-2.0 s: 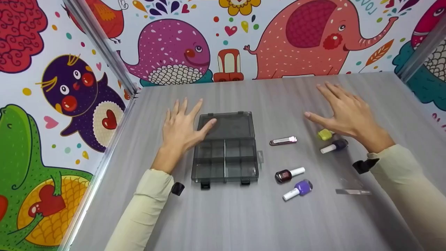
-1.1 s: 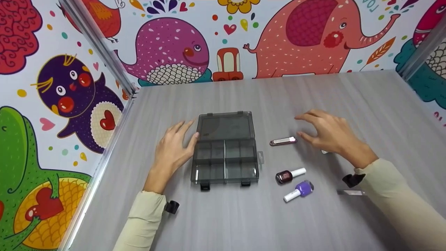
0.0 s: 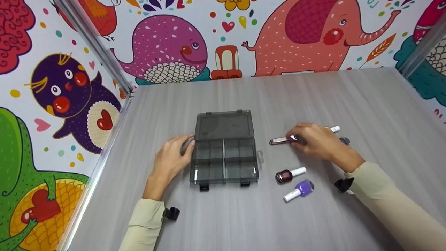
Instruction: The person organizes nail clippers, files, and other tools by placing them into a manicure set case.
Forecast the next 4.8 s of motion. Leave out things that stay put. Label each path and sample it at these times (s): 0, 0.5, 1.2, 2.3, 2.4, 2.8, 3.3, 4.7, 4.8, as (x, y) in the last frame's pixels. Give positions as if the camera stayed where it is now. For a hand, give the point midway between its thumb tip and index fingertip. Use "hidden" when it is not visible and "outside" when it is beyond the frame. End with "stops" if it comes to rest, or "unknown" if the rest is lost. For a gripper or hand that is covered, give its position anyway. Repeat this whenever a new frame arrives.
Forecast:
silver nail clipper: (283, 140) (282, 140) (282, 140) (270, 131) (266, 131) (252, 133) (230, 139) (210, 156) (210, 156)
right hand: (290, 145) (288, 143) (287, 144) (274, 136) (271, 136) (256, 138) (235, 145) (213, 152) (214, 152)

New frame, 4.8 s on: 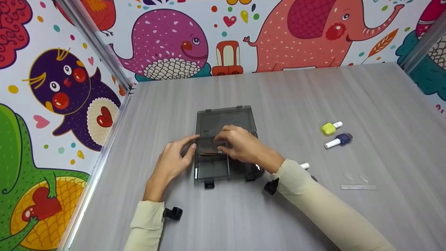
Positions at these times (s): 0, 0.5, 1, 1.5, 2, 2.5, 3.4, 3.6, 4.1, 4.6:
right hand: (216, 148) (229, 144) (250, 136) (275, 129) (298, 128) (320, 130) (326, 133) stops

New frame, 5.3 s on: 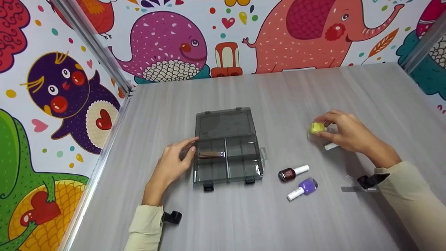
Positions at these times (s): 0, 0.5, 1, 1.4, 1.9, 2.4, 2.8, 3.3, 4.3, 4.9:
yellow nail polish bottle: (321, 128) (308, 128) (283, 131) (268, 136) (258, 138) (252, 139) (246, 141) (239, 144) (238, 148) (238, 148)
right hand: (316, 133) (303, 132) (278, 136) (263, 141) (253, 142) (247, 143) (240, 146) (233, 149) (242, 143) (262, 137)

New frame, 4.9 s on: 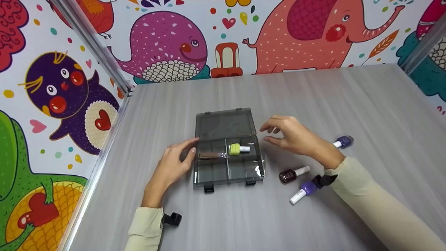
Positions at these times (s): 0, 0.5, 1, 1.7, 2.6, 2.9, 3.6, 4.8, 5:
navy blue nail polish bottle: (341, 143) (341, 143) (341, 143) (341, 143) (338, 143) (338, 141) (336, 140) (308, 134) (302, 133)
right hand: (262, 138) (284, 137) (305, 141) (328, 144) (336, 148) (338, 148) (337, 146) (309, 140) (304, 140)

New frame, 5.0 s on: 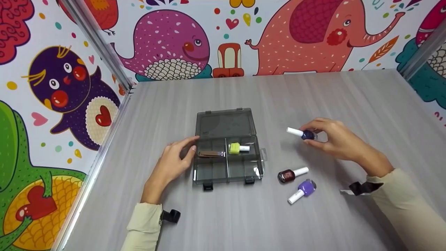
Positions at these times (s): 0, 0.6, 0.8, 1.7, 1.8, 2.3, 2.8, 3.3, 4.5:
navy blue nail polish bottle: (302, 133) (283, 134) (275, 136) (252, 143) (250, 143) (246, 143) (244, 148) (243, 153) (243, 153)
right hand: (303, 141) (283, 143) (275, 144) (252, 149) (250, 149) (246, 149) (243, 152) (250, 150) (280, 162)

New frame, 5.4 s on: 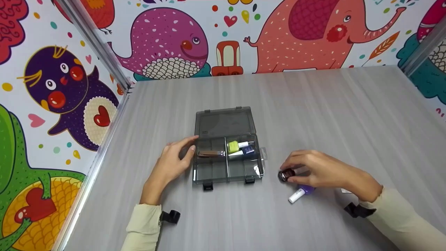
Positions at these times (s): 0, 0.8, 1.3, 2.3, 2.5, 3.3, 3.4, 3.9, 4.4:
dark red nail polish bottle: (291, 174) (291, 173) (290, 172) (281, 167) (277, 166) (245, 164) (243, 164) (227, 167) (218, 167)
right hand: (285, 180) (284, 181) (284, 179) (274, 174) (268, 172) (238, 169) (234, 169) (218, 171) (209, 171)

